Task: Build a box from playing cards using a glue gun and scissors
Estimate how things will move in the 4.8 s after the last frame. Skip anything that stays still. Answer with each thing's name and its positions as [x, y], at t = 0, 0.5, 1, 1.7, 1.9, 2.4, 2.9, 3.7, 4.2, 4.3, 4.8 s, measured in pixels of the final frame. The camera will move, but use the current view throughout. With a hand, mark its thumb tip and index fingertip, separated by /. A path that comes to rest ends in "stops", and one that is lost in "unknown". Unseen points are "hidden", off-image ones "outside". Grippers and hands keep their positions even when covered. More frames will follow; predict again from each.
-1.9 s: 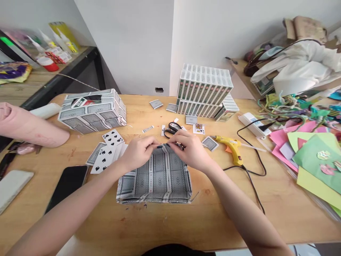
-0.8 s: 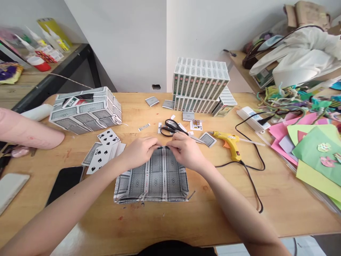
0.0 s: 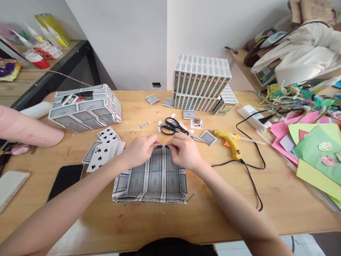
left hand: [154, 143]/[158, 147] [155, 144]/[156, 148] [156, 144]/[157, 147] [156, 145]/[158, 148] [156, 145]/[158, 147] [156, 146]/[161, 148] [160, 154]/[161, 150] [149, 153]/[153, 146] [146, 150]/[151, 148] stops

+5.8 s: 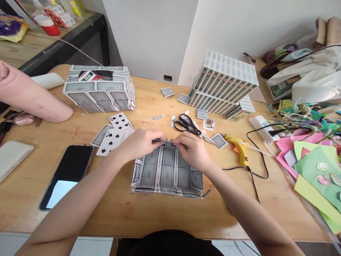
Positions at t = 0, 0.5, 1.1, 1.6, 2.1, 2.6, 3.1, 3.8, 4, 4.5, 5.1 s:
open playing-card box: [167, 171] [168, 170] [172, 159] [173, 157] [172, 159] [172, 161] [168, 170] stops
black-handled scissors: [189, 127] [189, 127] [189, 127] [189, 127] [189, 127] [189, 127] [189, 127] [189, 127] [189, 127] [189, 127] [183, 120]
left hand: [163, 143]/[165, 144] [163, 143]/[166, 141] [164, 140]/[167, 139] [162, 140]/[166, 138] [162, 140]/[164, 139] [162, 141]/[163, 141] [173, 147]/[178, 145] [175, 144]/[174, 150] [176, 144]/[176, 149] [178, 144]/[169, 152] [177, 143]/[169, 152]
right hand: [176, 142]/[172, 148] [177, 141]/[175, 149] [183, 138]/[175, 130] [183, 137]/[175, 134] [182, 136]/[175, 136] [188, 135]/[182, 134] [189, 142]/[183, 144] [188, 142]/[181, 144] [187, 142]/[180, 144] [187, 127]/[192, 117] [185, 127]/[188, 120]

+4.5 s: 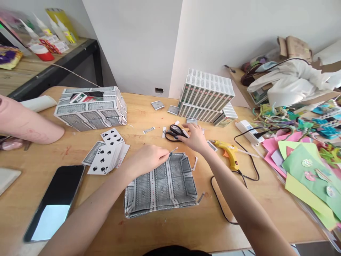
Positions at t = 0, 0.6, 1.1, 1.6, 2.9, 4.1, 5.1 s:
black-handled scissors: [179, 134] [173, 131] [165, 141] stops
cut playing-card piece: hidden hidden [174, 127] [181, 123] [181, 150] [184, 151] [174, 154]
left hand: [168, 156]/[161, 164] [168, 155]/[162, 164] [169, 155]/[164, 162] [167, 153]/[172, 155] [169, 155]/[177, 154] [168, 155]/[176, 154] [168, 156]/[171, 156]
right hand: [178, 137]/[182, 128] [177, 137]/[179, 130] [170, 132]/[177, 126] [175, 126]/[178, 127] [184, 150]/[183, 154] [189, 151]/[184, 154] [180, 152]/[177, 155]

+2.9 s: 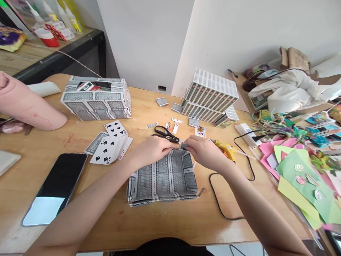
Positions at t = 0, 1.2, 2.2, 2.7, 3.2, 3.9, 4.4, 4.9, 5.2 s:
cut playing-card piece: [184, 146] [187, 147] [177, 148] [176, 148] [178, 147] stops
left hand: [173, 149]/[180, 149] [172, 149]/[179, 149] [171, 150]/[174, 151] [171, 150]/[171, 153] [172, 149]/[172, 154] [173, 148]/[171, 154] stops
right hand: [187, 146]/[186, 150] [192, 147]/[187, 150] [183, 147]/[180, 150] [183, 146]/[182, 151] [182, 144]/[179, 148] [185, 146]/[182, 148] [188, 144]/[185, 149] stops

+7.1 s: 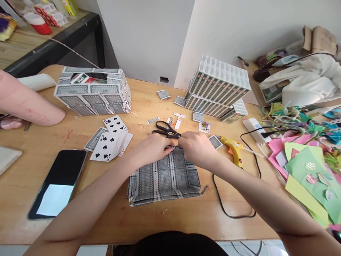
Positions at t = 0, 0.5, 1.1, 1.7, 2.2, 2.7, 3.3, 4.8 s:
open playing-card box: [164, 177] [164, 178] [165, 177] [164, 177] [164, 176] [165, 159] [168, 167] [169, 177]
cut playing-card piece: [176, 147] [177, 147] [177, 148] [178, 148] [184, 147] [184, 136] [205, 129] [206, 127]
left hand: [172, 149]/[172, 150] [173, 149]/[170, 151] [173, 148]/[172, 150] [174, 148]/[177, 148] [163, 152]/[164, 150] [162, 140]/[153, 142] [164, 144]/[171, 136] [160, 143]/[165, 136]
right hand: [186, 146]/[183, 149] [185, 145]/[180, 148] [184, 146]/[179, 149] [184, 144]/[179, 149] [184, 149]/[179, 144] [183, 139]/[182, 136] [212, 127]/[206, 139] [190, 145]/[182, 143]

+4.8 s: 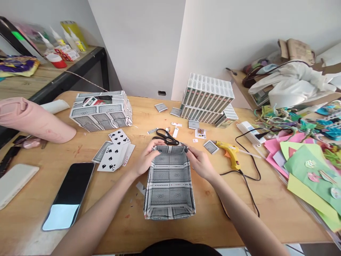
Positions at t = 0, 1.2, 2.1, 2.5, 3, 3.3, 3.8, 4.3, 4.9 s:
black-handled scissors: [170, 139] [170, 139] [170, 139] [170, 139] [170, 139] [170, 139] [162, 137] [175, 117] [205, 127]
left hand: [159, 151]/[164, 144] [157, 149]/[164, 146] [155, 147]/[165, 145] [155, 148]/[164, 145] [158, 153]/[165, 146] [158, 152]/[165, 147] [148, 143]/[160, 147] [172, 129]/[172, 113] [194, 116]/[203, 116]
right hand: [187, 151]/[180, 150] [184, 138]/[183, 135] [182, 127]/[177, 126] [185, 125]/[181, 125] [177, 131]/[174, 131] [172, 132]/[170, 129] [160, 144]/[162, 141] [178, 124]/[176, 111] [207, 127]/[198, 130]

